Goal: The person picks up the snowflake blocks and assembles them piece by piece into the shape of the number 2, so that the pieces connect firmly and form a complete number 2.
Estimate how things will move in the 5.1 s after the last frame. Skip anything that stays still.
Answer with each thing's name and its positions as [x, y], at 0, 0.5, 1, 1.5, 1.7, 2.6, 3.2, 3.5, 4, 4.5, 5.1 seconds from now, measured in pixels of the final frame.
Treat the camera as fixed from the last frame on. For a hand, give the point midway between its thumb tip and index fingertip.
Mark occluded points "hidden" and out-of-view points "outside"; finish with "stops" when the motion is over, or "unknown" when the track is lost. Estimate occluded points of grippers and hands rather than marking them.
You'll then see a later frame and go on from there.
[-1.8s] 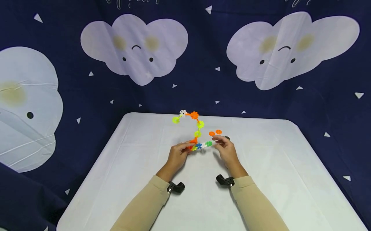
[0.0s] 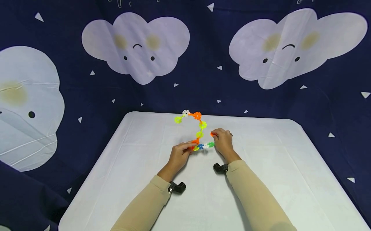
orange snowflake block: [213, 134] [216, 138] [218, 142] [217, 144] stops
right hand: [214, 134] [215, 138] [217, 142] [216, 144] [216, 144] [215, 146] [215, 146] [219, 144] [230, 136] stops

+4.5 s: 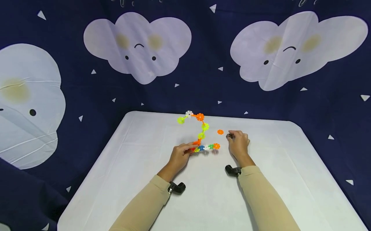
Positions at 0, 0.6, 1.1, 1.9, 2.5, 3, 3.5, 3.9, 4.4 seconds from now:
dark brown snowflake block: [230, 135] [229, 138] [222, 144] stops
orange snowflake block: [220, 132] [220, 132] [220, 132] [220, 132] [220, 132] [220, 132] [220, 132] [220, 140] [224, 147]
right hand: [230, 134] [231, 136] [224, 142] [223, 144] [223, 144] [227, 137] [222, 136] [222, 141] [223, 145]

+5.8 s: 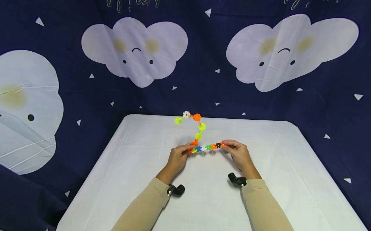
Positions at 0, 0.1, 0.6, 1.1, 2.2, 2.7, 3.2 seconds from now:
multicolored snowflake block chain: [198, 136] [199, 137] [199, 136] [197, 134] [203, 142] [203, 144] [202, 145]
orange snowflake block: [213, 147] [213, 147] [214, 149] [211, 147] [215, 157] stops
dark brown snowflake block: [219, 145] [218, 146] [218, 147] [216, 147] [220, 156] stops
orange snowflake block: [223, 145] [223, 145] [222, 146] [221, 148] [225, 156] stops
right hand: [223, 145] [223, 145] [222, 146] [221, 147] [224, 157] stops

